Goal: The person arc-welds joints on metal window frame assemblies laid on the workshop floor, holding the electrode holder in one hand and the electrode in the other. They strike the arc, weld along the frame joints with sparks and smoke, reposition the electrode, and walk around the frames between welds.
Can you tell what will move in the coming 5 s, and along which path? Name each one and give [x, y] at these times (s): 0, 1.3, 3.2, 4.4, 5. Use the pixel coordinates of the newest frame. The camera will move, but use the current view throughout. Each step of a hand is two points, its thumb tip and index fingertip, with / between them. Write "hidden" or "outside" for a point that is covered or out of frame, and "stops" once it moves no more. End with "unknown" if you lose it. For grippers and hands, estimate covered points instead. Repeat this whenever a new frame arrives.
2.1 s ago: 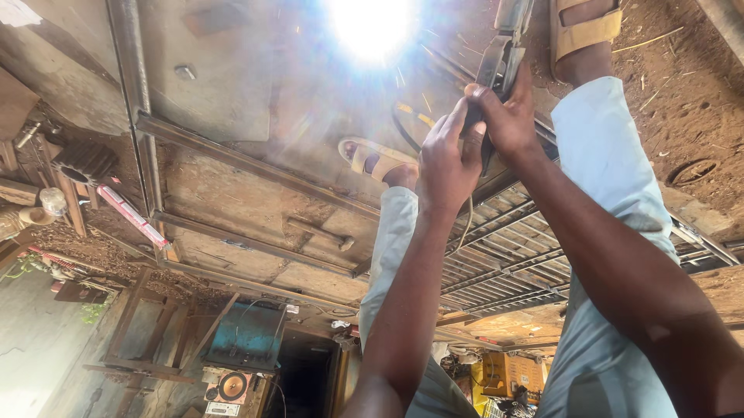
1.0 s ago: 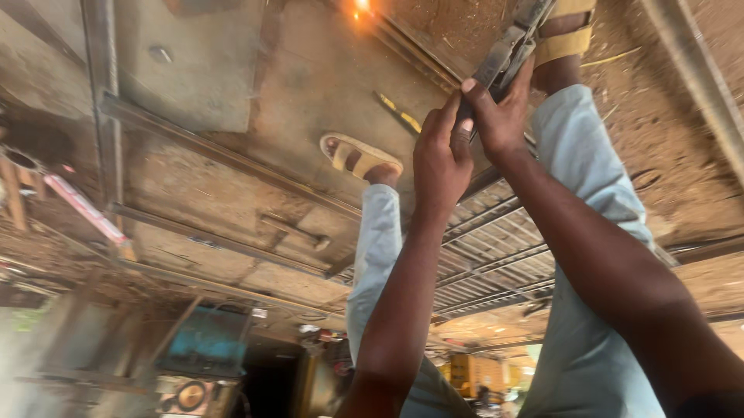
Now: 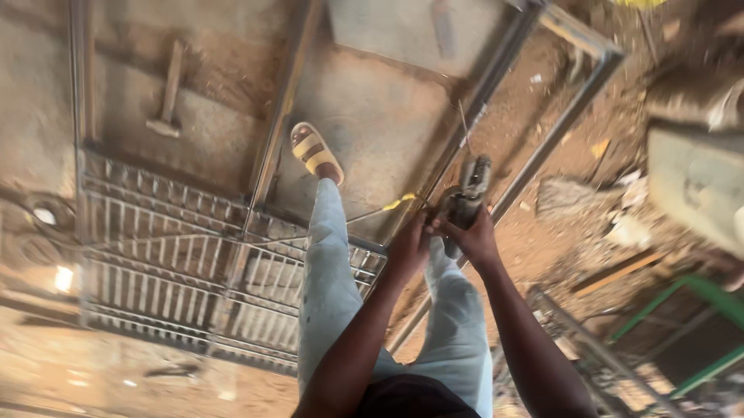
black electrode holder with cable: [467, 197] [385, 13] [313, 124] [324, 165] [329, 365]
left hand: [429, 225]/[432, 214] [159, 95]/[163, 92] unknown
right hand: [438, 223]/[461, 199] [367, 59]/[374, 26] [281, 138]/[288, 131] [292, 124]/[327, 149] [308, 322]/[323, 386]

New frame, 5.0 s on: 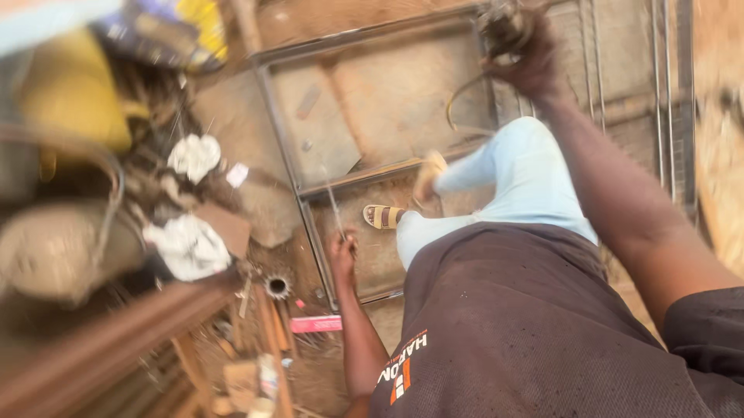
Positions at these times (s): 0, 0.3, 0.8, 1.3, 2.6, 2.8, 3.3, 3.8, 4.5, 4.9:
black electrode holder with cable: [503, 31] [606, 117] [589, 97] outside outside outside outside outside stops
long grey welding rod: [334, 207] [334, 158] outside outside outside outside outside outside stops
left hand: [349, 232]/[350, 225] [358, 174]/[363, 171] outside outside outside outside outside/[565, 5] outside/[570, 4] stops
right hand: [486, 63]/[517, 25] [591, 135]/[626, 121] [573, 115]/[599, 107] outside outside outside outside outside outside outside

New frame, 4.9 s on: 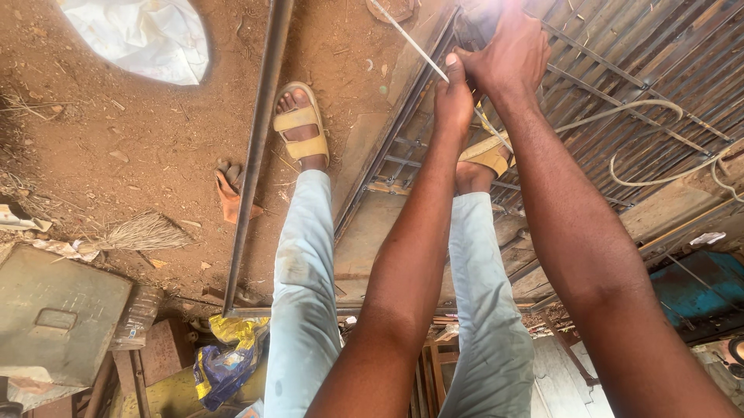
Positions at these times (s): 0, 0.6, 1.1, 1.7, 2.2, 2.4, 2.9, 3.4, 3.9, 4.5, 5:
left hand: [450, 45]/[480, 61] [452, 46]/[462, 66] [448, 42]/[481, 58] [450, 40]/[469, 59] [451, 42]/[470, 54] [452, 43]/[460, 60] [451, 42]/[467, 62] [453, 41]/[464, 63] [454, 43]/[468, 60] stops
right hand: [455, 51]/[500, 17] [455, 49]/[496, 34] [453, 48]/[494, 28] [453, 46]/[496, 30] [457, 47]/[498, 32] [456, 46]/[497, 29] [449, 45]/[497, 24] [457, 45]/[498, 31] stops

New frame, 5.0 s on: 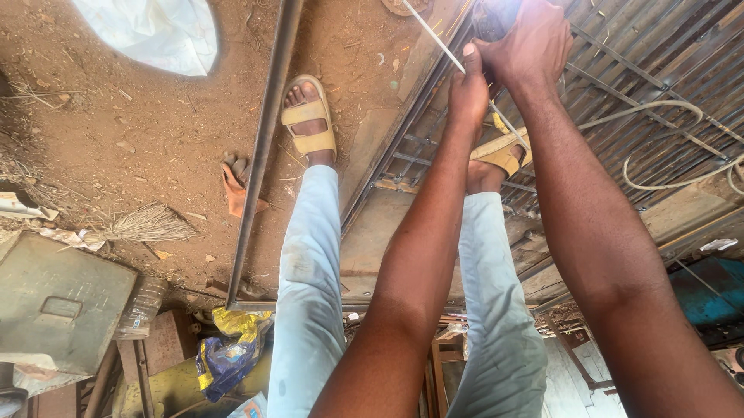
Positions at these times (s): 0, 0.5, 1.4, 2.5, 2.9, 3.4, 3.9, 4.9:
black electrode holder with cable: [493, 19] [494, 18] [475, 39] stops
long grey welding rod: [459, 67] [462, 67] [441, 88] [447, 86] stops
left hand: [468, 36]/[479, 49] [472, 34]/[488, 67] [452, 67]/[481, 81] [457, 60]/[483, 76] stops
right hand: [472, 42]/[515, 24] [472, 40]/[513, 21] [460, 74]/[499, 29] [460, 67]/[501, 37] [459, 66]/[501, 35] [461, 66]/[501, 45] [462, 64]/[503, 42] [461, 65]/[497, 50]

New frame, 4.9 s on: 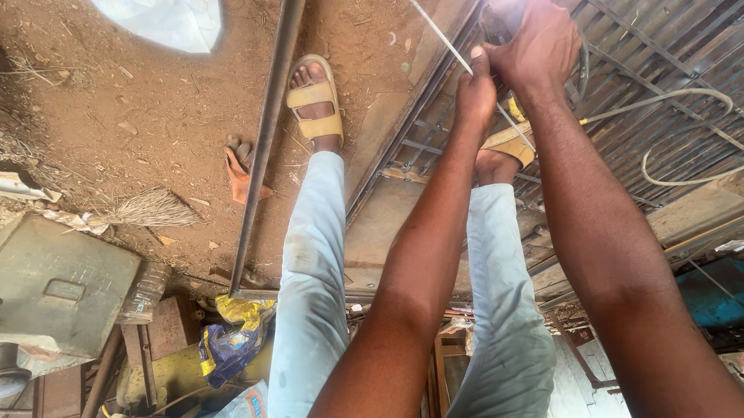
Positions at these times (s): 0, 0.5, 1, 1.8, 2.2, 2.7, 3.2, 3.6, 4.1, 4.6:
black electrode holder with cable: [500, 20] [502, 19] [504, 23] [504, 26] [504, 28] [502, 28] [503, 30] [482, 45] [579, 120] [561, 42]
long grey welding rod: [467, 69] [469, 67] [471, 71] [473, 72] [473, 73] [472, 73] [473, 74] [425, 91] [559, 177] [590, 75]
left hand: [475, 35]/[505, 55] [478, 36]/[505, 57] [481, 39]/[510, 56] [482, 38]/[487, 63] [483, 35]/[487, 60] [482, 37]/[481, 63] [483, 38]/[492, 60] [450, 86]/[456, 76] [525, 182]/[534, 137] [535, 93]/[557, 36]
right hand: [479, 44]/[518, 29] [481, 43]/[522, 33] [485, 46]/[525, 35] [488, 41]/[522, 34] [487, 41]/[522, 35] [489, 44]/[527, 34] [491, 43]/[529, 27] [459, 79]/[502, 28] [538, 141]/[536, 118] [512, 41]/[507, 33]

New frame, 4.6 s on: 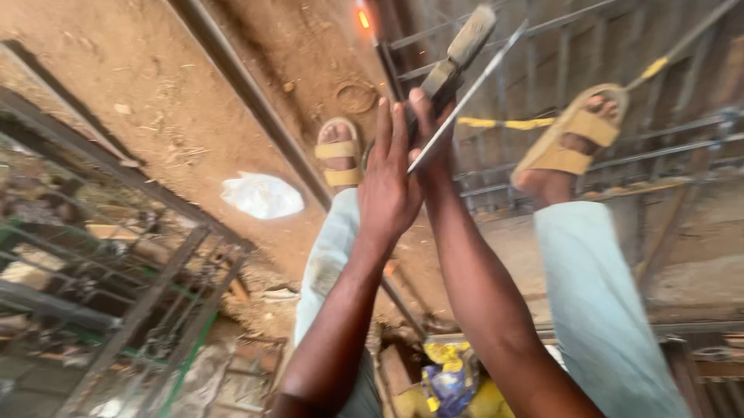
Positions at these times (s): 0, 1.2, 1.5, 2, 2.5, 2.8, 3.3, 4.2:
black electrode holder with cable: [448, 72] [403, 46] [403, 41] [403, 43] [403, 46] stops
long grey welding rod: [468, 95] [421, 63] [416, 61] [416, 61] [413, 62] [413, 62] [413, 61] [397, 77]
left hand: [413, 154]/[394, 106] [389, 137]/[365, 85] [391, 130]/[365, 82] [392, 132]/[368, 81] [386, 137]/[366, 81] [388, 136]/[369, 83] [389, 130]/[366, 84] [384, 129]/[361, 84]
right hand: [412, 100]/[428, 78] [384, 59]/[394, 51] [374, 73]/[397, 43] [386, 67]/[410, 41] [385, 70]/[406, 49] [384, 65]/[402, 46] [381, 65]/[397, 51] [379, 63]/[397, 45]

